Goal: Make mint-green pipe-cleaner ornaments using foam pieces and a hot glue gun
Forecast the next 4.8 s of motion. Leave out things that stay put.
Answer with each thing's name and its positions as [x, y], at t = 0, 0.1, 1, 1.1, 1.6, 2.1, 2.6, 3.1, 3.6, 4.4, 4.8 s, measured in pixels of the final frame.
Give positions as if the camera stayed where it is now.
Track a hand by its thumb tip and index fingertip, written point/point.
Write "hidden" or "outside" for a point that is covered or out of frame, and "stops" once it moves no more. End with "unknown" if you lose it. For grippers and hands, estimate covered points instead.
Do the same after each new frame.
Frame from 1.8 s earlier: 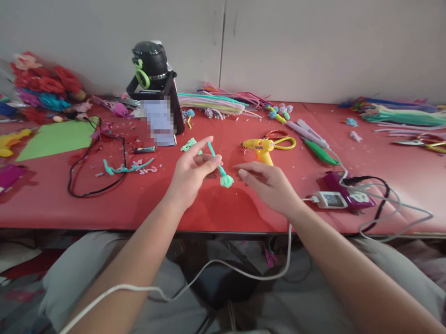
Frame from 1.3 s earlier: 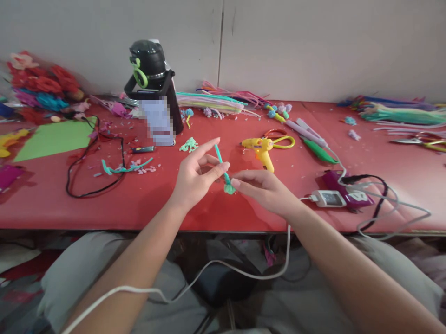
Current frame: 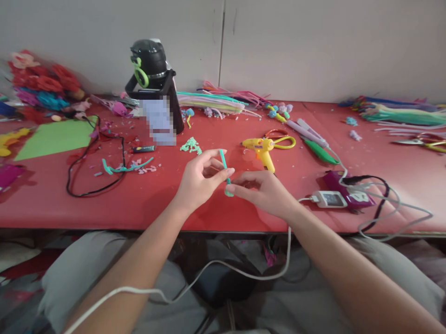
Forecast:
mint-green pipe-cleaner ornament: [226, 173] [227, 173] [217, 174] [205, 170] [194, 161] [198, 160] [198, 161] [199, 163] [200, 163] [198, 161] [174, 147]
yellow hot glue gun: [261, 148] [261, 148] [261, 148] [261, 148] [261, 148] [252, 149] [246, 170] [241, 174] [242, 174] [241, 175] [259, 151]
left hand: [236, 170]/[226, 155] [237, 171]/[227, 156] [222, 166]/[214, 155] [210, 162]/[201, 151] [197, 152]/[188, 137] [203, 154]/[198, 149] [201, 155]/[193, 154] [203, 155]/[194, 155] [203, 155]/[194, 155] [201, 152]/[192, 153] [177, 137]/[169, 140]
right hand: [226, 187]/[228, 192] [223, 189]/[228, 194] [234, 176]/[237, 189] [239, 174]/[245, 184] [271, 171]/[278, 176] [242, 163]/[250, 165] [234, 178]/[240, 189] [231, 182]/[236, 190] [231, 183]/[237, 191] [230, 183]/[241, 193] [248, 162]/[256, 164]

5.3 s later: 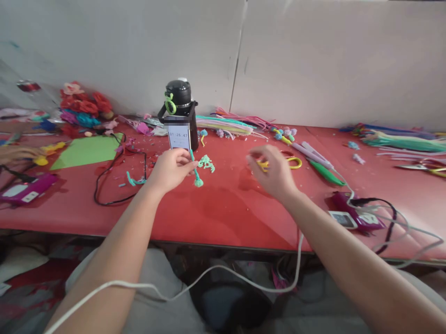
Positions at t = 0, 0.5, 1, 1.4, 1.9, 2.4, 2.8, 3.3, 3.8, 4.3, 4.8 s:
mint-green pipe-cleaner ornament: [195, 170] [192, 178] [198, 183] [243, 201] [244, 203] [246, 206] [245, 206] [236, 196] stops
small mint-green foam piece: hidden hidden [217, 166] [253, 193] [248, 197] [251, 197] [249, 195] [245, 197] [241, 203] [241, 203] hidden
left hand: [201, 164]/[192, 164] [197, 173]/[189, 173] [204, 175]/[197, 177] [248, 193]/[245, 196] [250, 196]/[245, 203] [249, 200]/[245, 207] [249, 198]/[240, 206] [243, 187]/[233, 193] [242, 186]/[232, 193] [239, 185]/[231, 191] [238, 185]/[229, 193]
right hand: [250, 158]/[247, 156] [203, 168]/[205, 170] [216, 166]/[217, 170] [254, 192]/[257, 199] [253, 196]/[248, 200] [253, 196]/[253, 201] [253, 196]/[251, 199] [252, 200]/[248, 202] [249, 206]/[245, 209] [249, 207]/[243, 210] [247, 210]/[241, 215]

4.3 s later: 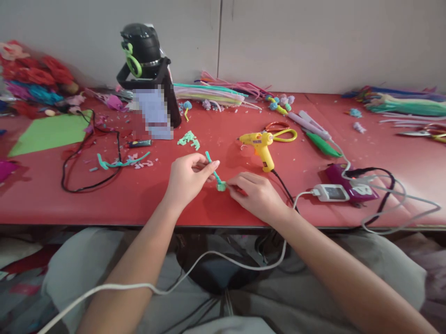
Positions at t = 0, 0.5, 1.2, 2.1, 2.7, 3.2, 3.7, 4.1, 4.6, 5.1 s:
mint-green pipe-cleaner ornament: [215, 173] [215, 174] [215, 167] [218, 170] [212, 164] [207, 164] [202, 163] stops
yellow hot glue gun: [259, 144] [259, 144] [259, 144] [259, 144] [259, 144] [258, 143] [246, 170] stops
left hand: [220, 162]/[212, 171] [219, 164]/[209, 172] [219, 157]/[209, 165] [223, 160]/[213, 168] [216, 161]/[212, 157] [213, 161]/[207, 158] [206, 158]/[200, 160] stops
right hand: [232, 186]/[227, 190] [230, 190]/[225, 195] [231, 172]/[236, 177] [227, 176]/[238, 179] [236, 168]/[239, 178] [246, 152]/[255, 156] [234, 178]/[232, 178] [232, 178]/[228, 177] [232, 178]/[225, 172] [232, 179]/[223, 169]

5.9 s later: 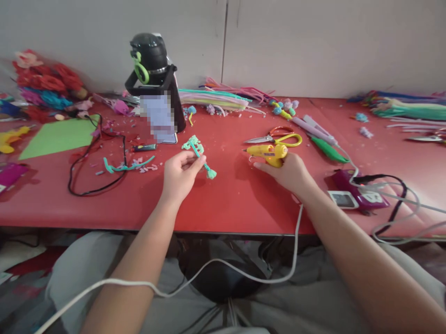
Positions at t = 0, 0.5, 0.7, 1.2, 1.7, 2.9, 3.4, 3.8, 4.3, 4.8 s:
mint-green pipe-cleaner ornament: [204, 163] [201, 165] [201, 165] [201, 164] [206, 167] [219, 174] [225, 179] [221, 175] [217, 174] [216, 173]
small mint-green foam piece: hidden hidden [201, 144] [205, 147] [209, 154] [223, 167] [228, 171] [230, 171] [225, 180] [224, 183]
left hand: [207, 157]/[202, 159] [204, 158]/[200, 160] [204, 158]/[201, 160] [205, 159]/[201, 160] [210, 161]/[206, 163] [225, 169]/[218, 176] [230, 174]/[222, 181] [225, 170]/[220, 176] [221, 168]/[216, 174] [222, 168]/[215, 174]
right hand: [255, 162]/[263, 159] [209, 144]/[205, 145] [203, 146]/[201, 147] [208, 148]/[208, 147] [210, 152]/[209, 152] [225, 167]/[224, 170] [232, 171]/[231, 175] [233, 172]/[235, 176] [229, 181]/[226, 184] [226, 184]/[223, 188]

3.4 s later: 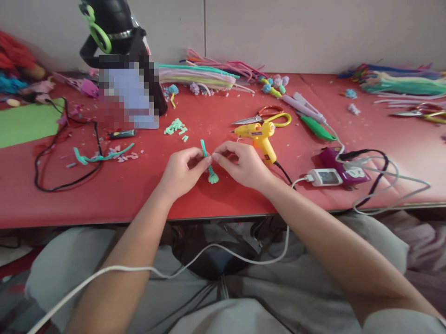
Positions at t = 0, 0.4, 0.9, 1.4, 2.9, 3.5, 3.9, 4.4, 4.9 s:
mint-green pipe-cleaner ornament: [209, 164] [205, 161] [201, 160] [200, 159] [198, 153] stops
small mint-green foam piece: [212, 156] [214, 155] [210, 166] [209, 169] hidden hidden hidden hidden hidden
left hand: [214, 159]/[206, 167] [208, 155]/[204, 162] [205, 154]/[200, 160] [206, 153]/[199, 161] [203, 146]/[194, 156] [204, 146]/[196, 157] [208, 152]/[201, 148] [206, 151]/[199, 155] [206, 151]/[197, 156]
right hand: [216, 156]/[215, 161] [217, 157]/[219, 161] [213, 166]/[211, 170] [210, 169]/[208, 174] [208, 165]/[220, 160] [208, 167]/[221, 160] [210, 162]/[220, 158] [211, 163]/[213, 165] [212, 162]/[214, 166]

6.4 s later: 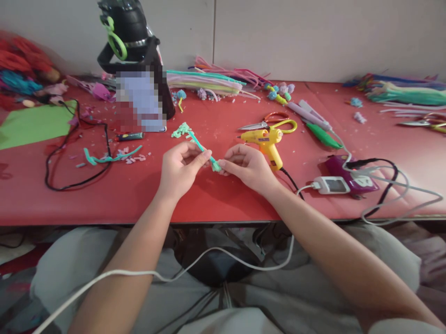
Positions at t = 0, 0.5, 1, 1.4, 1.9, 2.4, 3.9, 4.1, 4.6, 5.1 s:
mint-green pipe-cleaner ornament: [208, 155] [208, 154] [203, 153] [200, 152] [202, 152] [202, 151] [187, 145] [172, 144] [180, 146] [181, 146]
yellow hot glue gun: [266, 140] [266, 140] [266, 140] [264, 143] [249, 162] [249, 163] [259, 153] [267, 141] stops
left hand: [216, 151]/[206, 156] [215, 152]/[205, 156] [206, 151]/[204, 148] [204, 151]/[203, 148] [205, 151]/[204, 150] [206, 150]/[204, 150] [189, 143]/[187, 141] [175, 140]/[172, 139] [184, 145]/[180, 144] [184, 146]/[182, 144]
right hand: [217, 163]/[227, 160] [216, 164]/[227, 161] [273, 166]/[290, 161] [246, 156]/[251, 160] [236, 174]/[232, 167] [236, 174]/[231, 169] [245, 166]/[245, 161] [251, 156]/[260, 152] [210, 135]/[206, 138] [187, 142]/[190, 139]

